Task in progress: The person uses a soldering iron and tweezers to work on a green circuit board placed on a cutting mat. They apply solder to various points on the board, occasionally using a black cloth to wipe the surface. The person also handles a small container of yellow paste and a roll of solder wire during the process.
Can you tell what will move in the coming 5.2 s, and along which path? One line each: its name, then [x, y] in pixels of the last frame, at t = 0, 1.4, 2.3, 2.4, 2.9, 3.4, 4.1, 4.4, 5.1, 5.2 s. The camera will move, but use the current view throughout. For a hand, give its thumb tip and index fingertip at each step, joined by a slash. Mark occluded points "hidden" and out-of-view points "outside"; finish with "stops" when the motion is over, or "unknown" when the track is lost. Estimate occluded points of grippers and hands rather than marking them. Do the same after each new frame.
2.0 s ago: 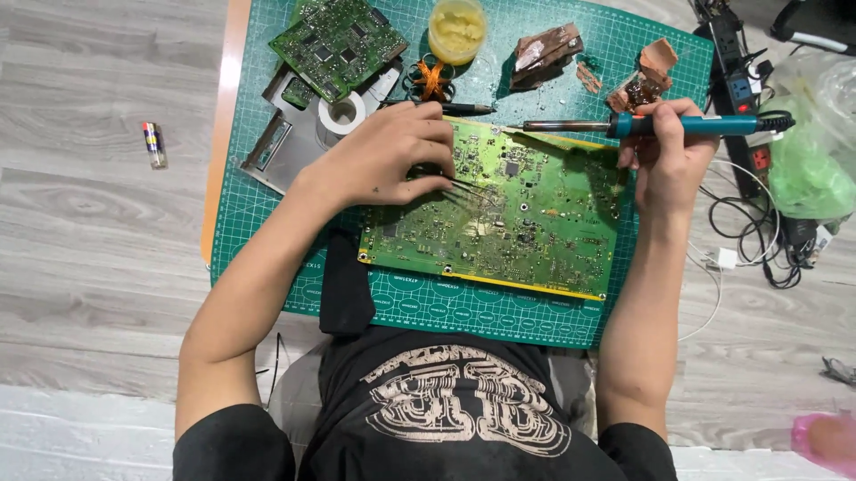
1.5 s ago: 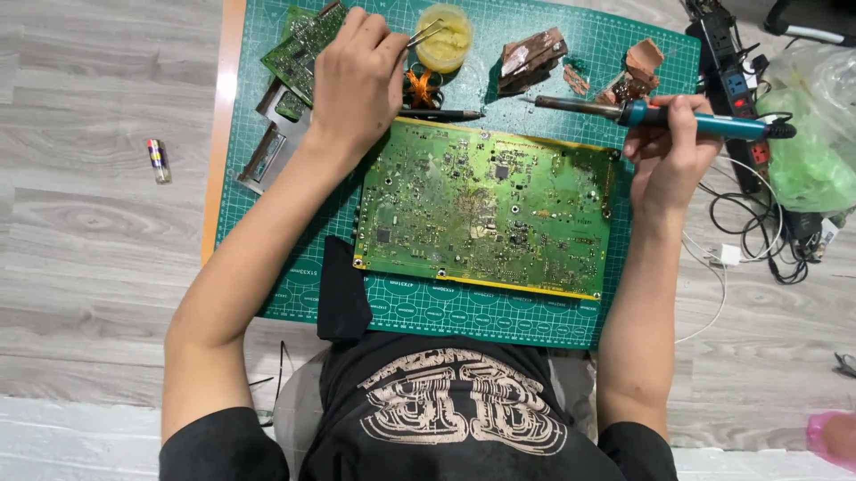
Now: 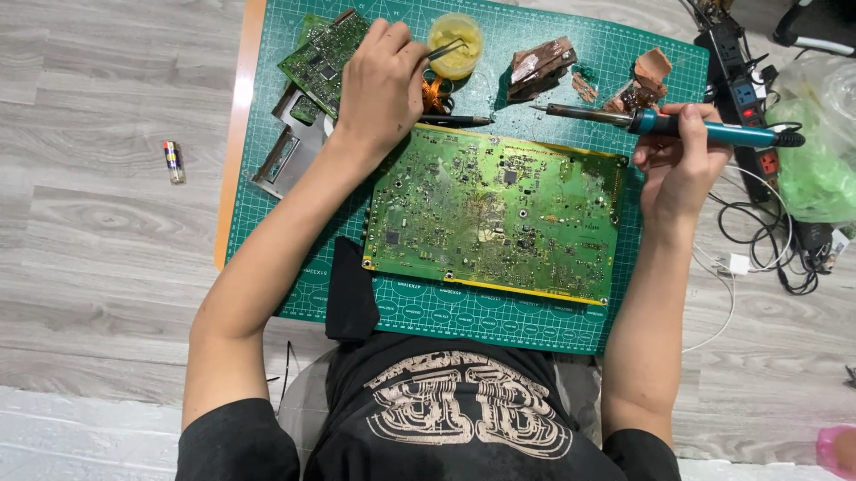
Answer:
teal soldering iron: [661, 124] [666, 124] [670, 131] [669, 134] [641, 131] [632, 130] [626, 132] stops
curved metal tweezers: [433, 53] [430, 51] [474, 124] [476, 125] [469, 125] [467, 124] stops
left hand: [421, 58]/[423, 50] [399, 62]/[417, 50] [455, 116]/[458, 115] [455, 118]/[459, 116] [456, 119]/[457, 114] [454, 118]/[455, 114] [452, 118]/[453, 118] stops
right hand: [689, 109]/[671, 120] [694, 108]/[676, 120] [698, 108]/[675, 126] [695, 110]/[675, 127] [662, 111]/[652, 124] [650, 109]/[639, 123] [639, 112]/[629, 125] stops

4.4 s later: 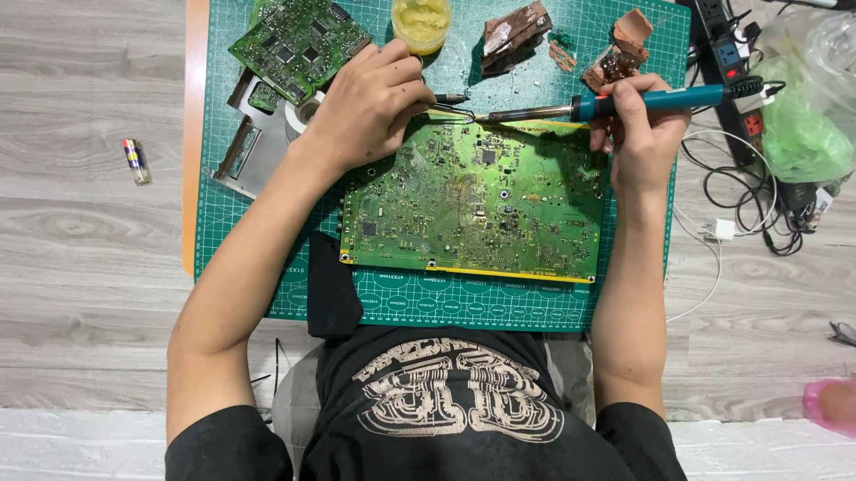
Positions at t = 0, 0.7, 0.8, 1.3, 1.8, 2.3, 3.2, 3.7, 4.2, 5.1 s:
teal soldering iron: [607, 106] [606, 106] [606, 104] [606, 106] [607, 106] [608, 108] [623, 107] [625, 104] [624, 105] [641, 103]
curved metal tweezers: [436, 107] [432, 102] [433, 102] [434, 105] [406, 79] [366, 4] hidden hidden hidden [440, 99]
left hand: [420, 100]/[424, 98] [416, 93]/[418, 90] [417, 95]/[421, 92] [418, 96]/[421, 91] [405, 66]/[410, 58] [347, 16]/outside [389, 3]/outside [386, 10]/outside unknown
right hand: [619, 84]/[612, 97] [619, 84]/[612, 97] [619, 83]/[613, 96] [620, 84]/[613, 97] [621, 84]/[618, 97] [622, 85]/[617, 98] [639, 84]/[636, 98] [641, 82]/[635, 96] [640, 82]/[633, 95] [663, 80]/[654, 99]

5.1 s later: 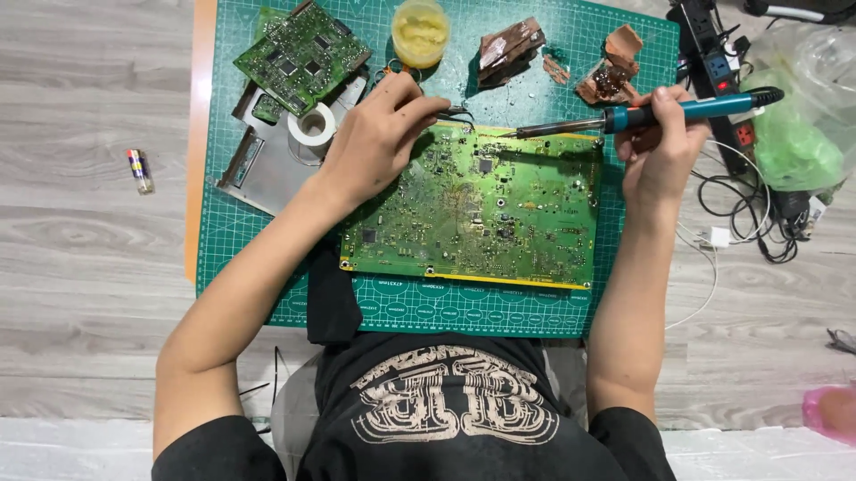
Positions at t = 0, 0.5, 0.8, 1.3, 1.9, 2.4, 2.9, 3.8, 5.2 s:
teal soldering iron: [635, 116] [617, 116] [612, 116] [606, 115] stops
curved metal tweezers: [441, 112] [443, 120] [444, 119] [444, 120] [440, 119] [440, 120] [440, 119] [394, 71] [403, 85]
left hand: [433, 117]/[441, 99] [409, 114]/[446, 101] [413, 115]/[450, 100] [407, 117]/[450, 100] [410, 113]/[446, 99] [411, 116]/[446, 100] [413, 115]/[446, 101] [366, 83]/[386, 56] [377, 92]/[398, 69]
right hand: [656, 94]/[648, 112] [630, 93]/[626, 109] [623, 94]/[619, 109] [612, 95]/[608, 107] [611, 96]/[605, 109] [609, 95]/[605, 107] [617, 94]/[612, 106] [610, 96]/[606, 108] [610, 94]/[603, 107]

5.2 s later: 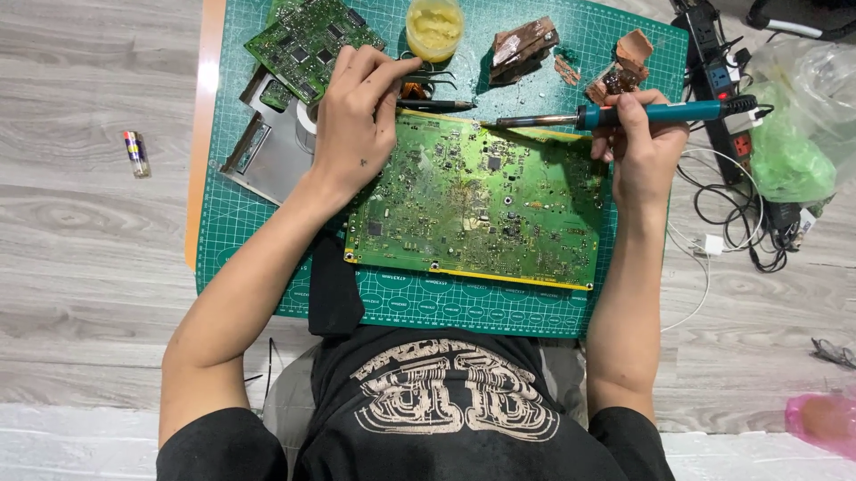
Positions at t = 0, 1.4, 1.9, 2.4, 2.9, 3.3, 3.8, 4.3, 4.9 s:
curved metal tweezers: [417, 77] [421, 83] [423, 85] [425, 88] stops
left hand: [391, 84]/[414, 61] [396, 90]/[417, 66] [400, 90]/[421, 68] [400, 93]/[423, 70] stops

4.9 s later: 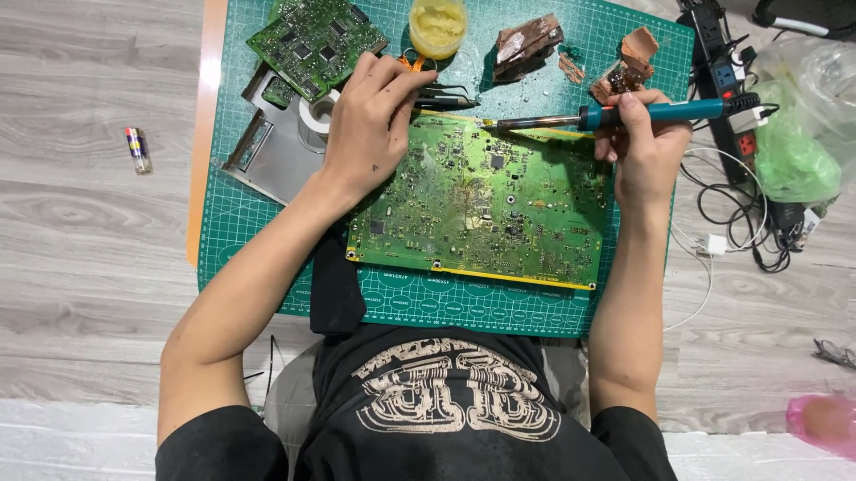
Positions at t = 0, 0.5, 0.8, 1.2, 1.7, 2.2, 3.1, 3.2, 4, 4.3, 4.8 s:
curved metal tweezers: [431, 91] [431, 91] [431, 90] [431, 91] [433, 91] [433, 84] [424, 67] [424, 67] [427, 70] [429, 71] [435, 77]
left hand: [407, 95]/[429, 73] [409, 94]/[430, 73] [408, 93]/[430, 73] [409, 96]/[431, 74] [409, 95]/[431, 75] [408, 86]/[429, 64] [402, 74]/[411, 38] [403, 74]/[412, 37] [404, 77]/[419, 47] [406, 80]/[421, 50] [413, 84]/[429, 61]

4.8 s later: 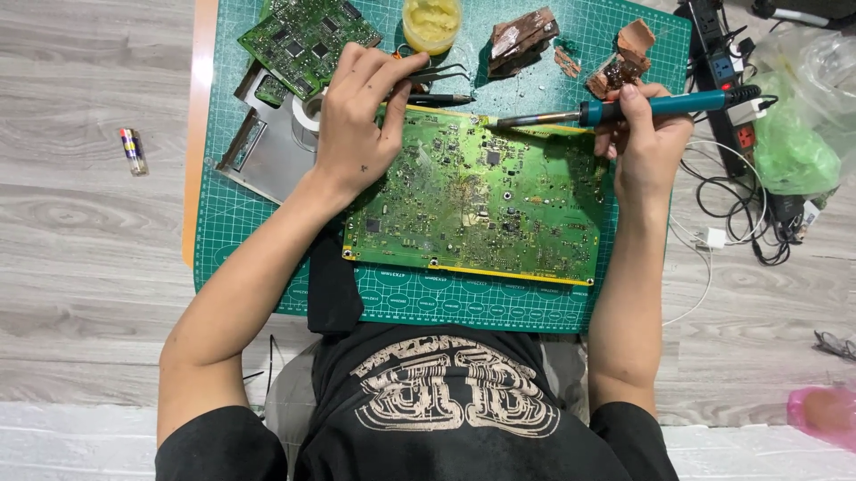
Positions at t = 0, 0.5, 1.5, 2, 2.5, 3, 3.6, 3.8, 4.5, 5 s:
teal soldering iron: [614, 111] [614, 110] [627, 109] [628, 109] [628, 102] [649, 102] [662, 106] [680, 106] [698, 105] [692, 106]
curved metal tweezers: [428, 73] [427, 73] [407, 118] [407, 118] [407, 118] [407, 118] [407, 118] [407, 118] hidden hidden
black cloth: [333, 285] [333, 285] [333, 285] [333, 285] [333, 285] [333, 285] [337, 279] [306, 277] [467, 123] [489, 123]
left hand: [406, 81]/[421, 58] [404, 80]/[421, 56] [358, 56]/[369, 47] unknown
right hand: [625, 88]/[620, 106] [627, 87]/[621, 104] [650, 86]/[646, 103] [643, 87]/[642, 103] [638, 78]/[633, 95] [668, 83]/[660, 97] [692, 87]/[672, 106] [714, 89]/[689, 101] [739, 90]/[708, 103] [732, 89]/[701, 100]

